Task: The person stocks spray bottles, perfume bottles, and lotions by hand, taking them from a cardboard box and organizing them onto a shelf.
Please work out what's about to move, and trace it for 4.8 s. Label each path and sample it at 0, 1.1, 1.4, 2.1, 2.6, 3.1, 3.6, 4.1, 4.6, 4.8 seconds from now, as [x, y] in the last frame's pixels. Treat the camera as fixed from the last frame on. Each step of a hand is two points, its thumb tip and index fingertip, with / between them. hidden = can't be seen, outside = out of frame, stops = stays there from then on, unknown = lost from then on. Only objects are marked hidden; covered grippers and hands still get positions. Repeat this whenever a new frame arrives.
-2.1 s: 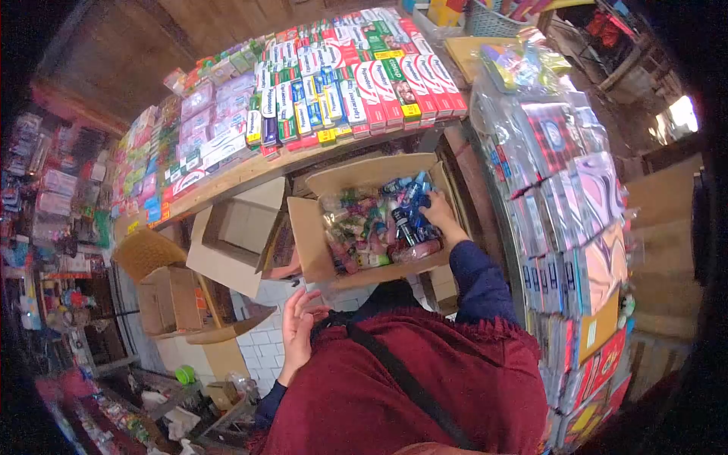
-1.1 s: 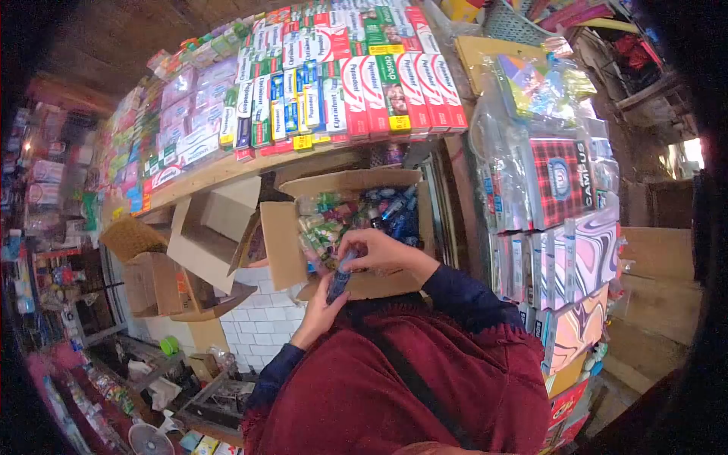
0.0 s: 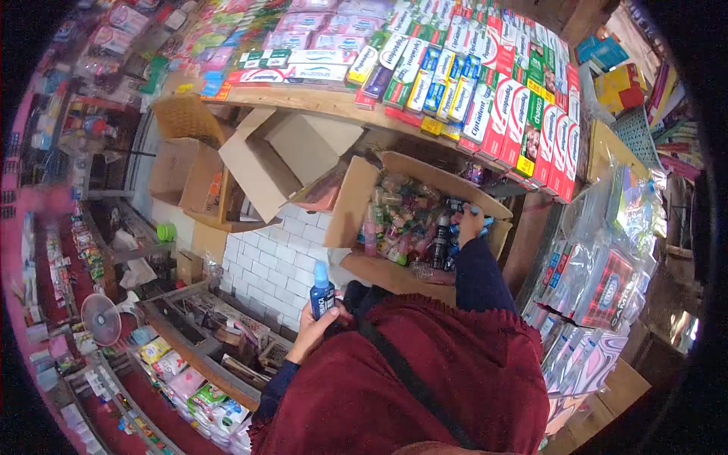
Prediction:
dark blue spray bottle: [322, 293] [185, 413] [194, 438] [177, 435] outside outside outside outside outside outside
dark blue spray bottle: [457, 222] [175, 397] [173, 429] [155, 427] outside outside stops
left hand: [336, 309]/[336, 290] [194, 414]/[184, 404] [194, 430]/[190, 428] [168, 421]/[176, 429] outside outside outside outside outside outside
right hand: [465, 203]/[468, 203] [158, 392]/[146, 383] [152, 423]/[148, 422] [141, 426]/[143, 429] outside outside outside outside outside outside

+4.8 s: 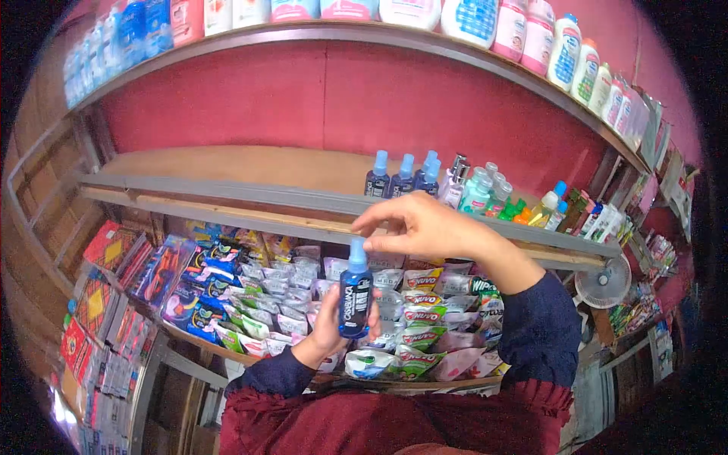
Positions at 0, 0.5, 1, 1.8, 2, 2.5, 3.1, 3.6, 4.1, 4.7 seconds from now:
dark blue spray bottle: [355, 293] [418, 113] [395, 161] [401, 159] [401, 159] hidden hidden hidden hidden hidden
left hand: [330, 282]/[378, 293] [327, 292]/[356, 273] [293, 312]/[314, 299] [303, 308]/[325, 298] [335, 317]/[358, 315] [423, 420]/[440, 424] unknown
right hand: [369, 247]/[359, 229] [454, 84]/[451, 74] [405, 147]/[405, 138] [426, 123]/[423, 116] [472, 183]/[472, 166] outside/[480, 451] unknown

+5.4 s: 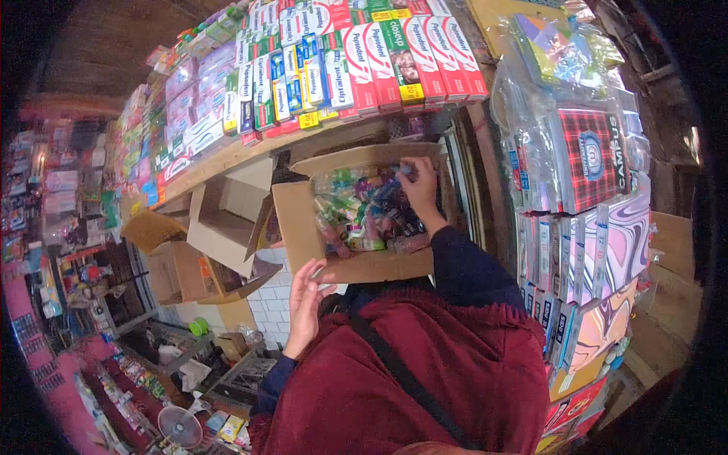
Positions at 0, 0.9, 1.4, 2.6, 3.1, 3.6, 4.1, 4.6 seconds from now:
dark blue spray bottle: [406, 174] [307, 281] [291, 313] [246, 452] outside outside outside outside
left hand: [316, 283]/[312, 260] [300, 308]/[318, 296] [283, 332]/[307, 325] [251, 453]/[246, 451] outside outside outside outside
right hand: [401, 175]/[404, 162] [389, 168]/[390, 165] [401, 174]/[405, 171] [218, 453]/[202, 450] outside outside outside outside

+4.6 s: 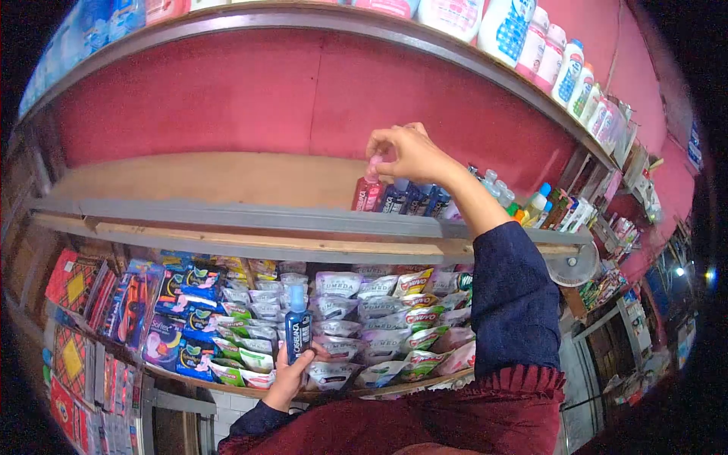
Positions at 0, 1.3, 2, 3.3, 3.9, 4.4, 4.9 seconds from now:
dark blue spray bottle: [298, 326] [347, 273] [403, 164] [402, 173] hidden hidden hidden
pink spray bottle: [367, 190] [372, 181] [376, 184] [374, 185] [440, 230] hidden hidden
left hand: [312, 351]/[315, 346] [315, 291]/[357, 296] [380, 213]/[385, 150] [379, 213]/[389, 145] [437, 405]/[459, 373] unknown
right hand: [376, 171]/[375, 157] [373, 235]/[366, 223] [407, 146]/[407, 132] [444, 148]/[442, 138] [535, 432]/[539, 424] unknown

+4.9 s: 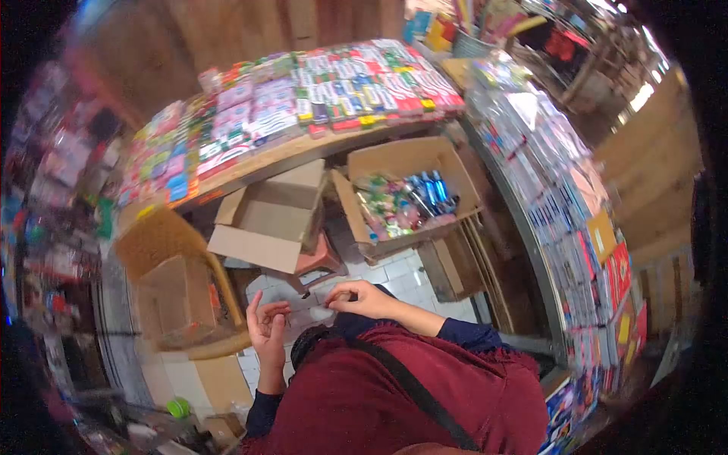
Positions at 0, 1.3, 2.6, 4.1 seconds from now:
blue spray bottle: hidden [419, 173] [389, 200] outside
blue spray bottle: hidden hidden [434, 195] outside
left hand: [282, 314]/[260, 290] [414, 174]/[403, 167] [404, 199]/[392, 199] outside
right hand: [333, 307]/[327, 303] [422, 181]/[420, 170] [429, 184]/[427, 183] outside

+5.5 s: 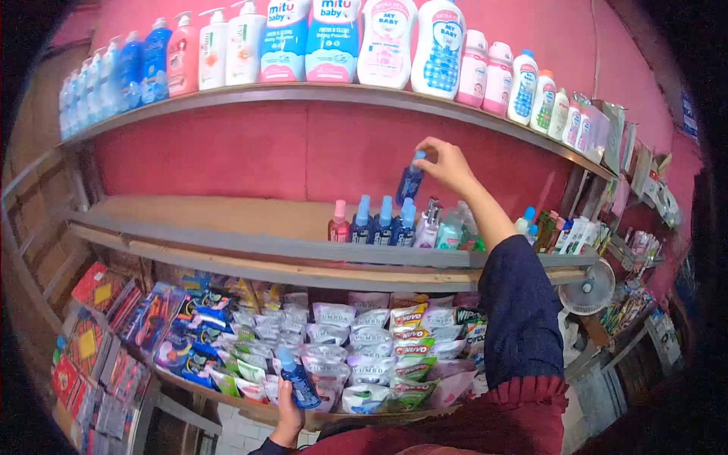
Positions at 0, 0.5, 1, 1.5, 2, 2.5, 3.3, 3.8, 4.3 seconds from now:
blue spray bottle: [297, 379] [296, 354] [294, 353] [312, 303] [298, 176] [333, 210] [330, 218] [336, 209] [336, 209]
blue spray bottle: [411, 180] [396, 204] [395, 202] [395, 202] [395, 202] [395, 202] [395, 202] [395, 202] hidden
left hand: [283, 380]/[298, 371] [282, 349]/[297, 345] [281, 349]/[297, 346] [302, 300]/[322, 292] [279, 301]/[294, 278] [267, 336]/[271, 320] [273, 337]/[281, 323] [305, 346]/[320, 336] [395, 429]/[413, 425]
right hand: [415, 163]/[418, 151] [401, 194]/[403, 189] [401, 193]/[403, 189] [312, 267]/[305, 258] [328, 144]/[319, 137] [344, 192]/[338, 184] [348, 204]/[330, 196] [405, 169]/[397, 154] [475, 437]/[482, 431]

